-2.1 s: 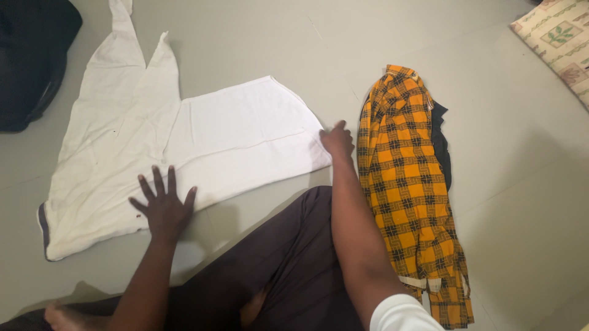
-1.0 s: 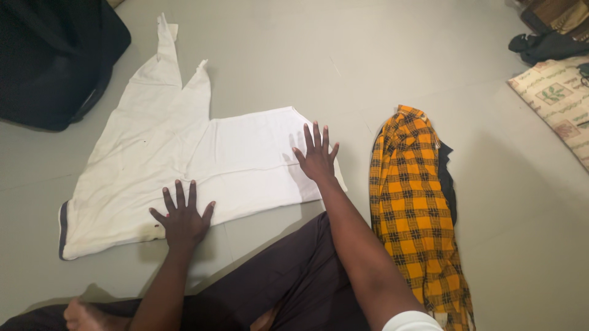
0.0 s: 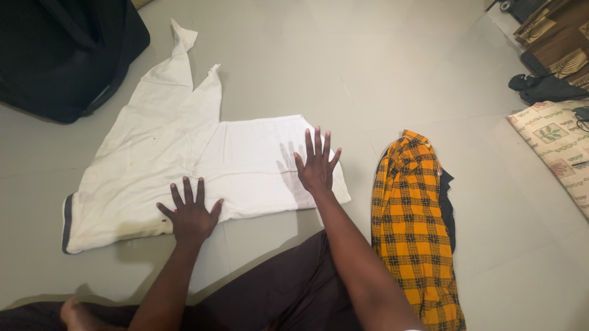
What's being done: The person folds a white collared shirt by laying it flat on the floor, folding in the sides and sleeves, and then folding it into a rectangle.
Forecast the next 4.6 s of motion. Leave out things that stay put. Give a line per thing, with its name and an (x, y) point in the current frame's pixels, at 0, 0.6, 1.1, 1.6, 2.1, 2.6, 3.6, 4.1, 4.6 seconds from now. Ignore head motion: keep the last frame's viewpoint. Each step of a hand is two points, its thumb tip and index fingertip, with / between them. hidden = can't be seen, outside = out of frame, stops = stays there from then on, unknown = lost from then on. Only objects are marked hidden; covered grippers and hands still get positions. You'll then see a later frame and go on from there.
white collared shirt: (198, 170) (198, 170) (197, 163) (192, 172) (197, 176) (197, 182) (198, 173) stops
left hand: (220, 201)/(199, 179) (156, 200)/(130, 182) (87, 220)/(75, 219) (76, 234)/(65, 232) (91, 235)/(76, 228) (94, 241)/(84, 236) (125, 215)/(107, 193) (145, 203)/(121, 174) (168, 213)/(154, 183)
right hand: (294, 154)/(307, 131) (295, 168)/(301, 151) (326, 172)/(335, 169) (330, 171)/(333, 174) (326, 179)/(331, 176) (326, 180)/(332, 178) (282, 175)/(288, 156) (266, 167)/(275, 146) (230, 199)/(229, 171)

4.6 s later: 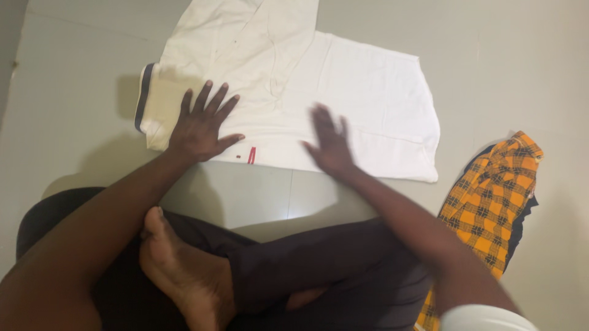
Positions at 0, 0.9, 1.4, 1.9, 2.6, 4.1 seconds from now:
white collared shirt: (285, 106) (285, 106) (285, 106) (285, 106) (285, 106) (304, 100)
left hand: (242, 138)/(235, 95) (261, 131)/(256, 92) (210, 136)/(201, 94) (213, 141)/(201, 98) (208, 123)/(193, 80) (221, 136)/(227, 105)
right hand: (304, 143)/(316, 110) (351, 148)/(363, 120) (317, 133)/(334, 102) (400, 140)/(415, 115) (349, 150)/(356, 139) (382, 121)/(383, 120)

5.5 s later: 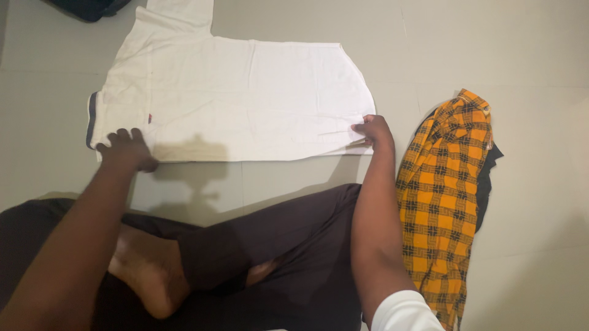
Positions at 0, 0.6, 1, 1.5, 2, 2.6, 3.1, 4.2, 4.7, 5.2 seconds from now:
white collared shirt: (230, 99) (227, 102) (227, 101) (233, 101) (237, 106) (234, 116) (229, 122) (229, 127) (228, 142) (239, 149)
left hand: (152, 164)/(137, 133) (212, 105)/(211, 104) (213, 101)/(203, 93) (217, 115)/(196, 92) (173, 119)/(138, 99) (185, 141)/(141, 122) (215, 144)/(192, 114) (136, 54)/(126, 56) (118, 120)/(101, 106) (110, 118)/(109, 121)
right hand: (352, 128)/(358, 126) (355, 125)/(359, 125) (364, 122)/(369, 119) (328, 128)/(345, 128) (330, 132)/(345, 132) (331, 143)/(349, 133) (347, 113)/(354, 116) (345, 68)/(341, 63) (354, 128)/(354, 121) (363, 137)/(362, 133)

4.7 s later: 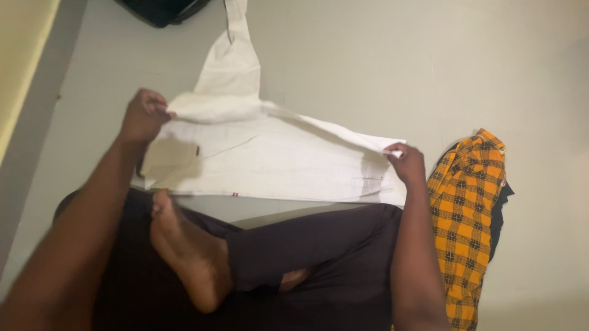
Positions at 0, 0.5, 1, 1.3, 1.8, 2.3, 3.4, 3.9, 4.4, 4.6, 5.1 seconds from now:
white collared shirt: (269, 152) (272, 161) (271, 163) (272, 163) (272, 167) (272, 164) (271, 154) stops
left hand: (174, 116)/(163, 102) (161, 114)/(159, 115) (172, 128)/(165, 122) (170, 130)/(164, 126) (177, 130)/(169, 117) (175, 128)/(165, 115) (176, 130)/(162, 118) (210, 143)/(192, 114) (209, 138)/(190, 107) (212, 136)/(193, 105) (184, 111)/(166, 85)
right hand: (386, 156)/(386, 150) (391, 166)/(391, 162) (402, 164)/(399, 157) (399, 163)/(398, 159) (390, 147)/(397, 143) (394, 146)/(413, 134) (379, 147)/(389, 137) (360, 144)/(370, 124) (278, 150)/(280, 127) (319, 143)/(325, 119) (389, 133)/(408, 123)

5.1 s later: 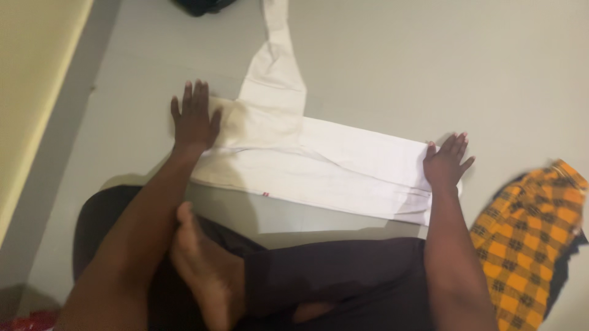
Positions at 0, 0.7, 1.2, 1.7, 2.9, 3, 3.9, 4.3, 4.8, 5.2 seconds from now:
white collared shirt: (306, 161) (306, 161) (306, 161) (321, 156) (324, 167) (324, 170) (327, 161) (336, 169) (327, 170) (333, 154)
left hand: (219, 112)/(202, 85) (239, 120)/(228, 93) (243, 95)/(236, 83) (289, 32)/(280, 27) (234, 156)/(225, 109) (230, 155)/(227, 112) (232, 124)/(226, 116) (236, 119)/(229, 106) (346, 191)/(341, 159) (318, 162)/(302, 133)
right hand: (429, 142)/(453, 132) (359, 147)/(369, 131) (347, 161)/(356, 152) (337, 168)/(349, 161) (356, 200)/(343, 178) (357, 235)/(339, 223) (438, 167)/(446, 160) (447, 168)/(451, 162) (441, 163)/(455, 161) (445, 158)/(456, 156)

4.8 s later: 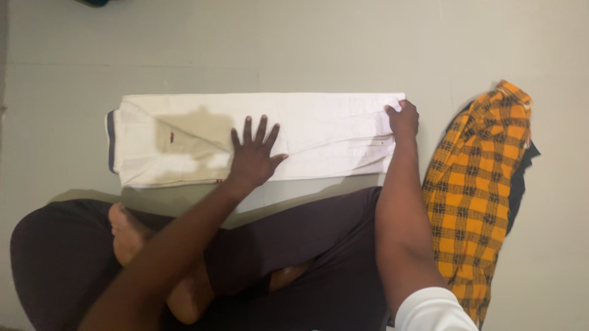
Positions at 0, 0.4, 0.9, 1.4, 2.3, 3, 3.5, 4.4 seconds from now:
white collared shirt: (258, 138) (252, 120) (252, 120) (252, 120) (252, 120) (252, 120) (252, 120) (253, 128)
left hand: (287, 155)/(276, 123) (254, 132)/(232, 105) (226, 103)/(201, 76) (207, 98)/(181, 75) (237, 115)/(217, 86) (248, 117)/(232, 89) (248, 119)/(233, 92) (249, 126)/(234, 99)
right hand: (387, 108)/(401, 103) (388, 101)/(398, 96) (346, 99)/(367, 82) (282, 106)/(288, 78) (270, 108)/(268, 82) (377, 91)/(391, 69) (360, 103)/(376, 78) (383, 112)/(402, 115)

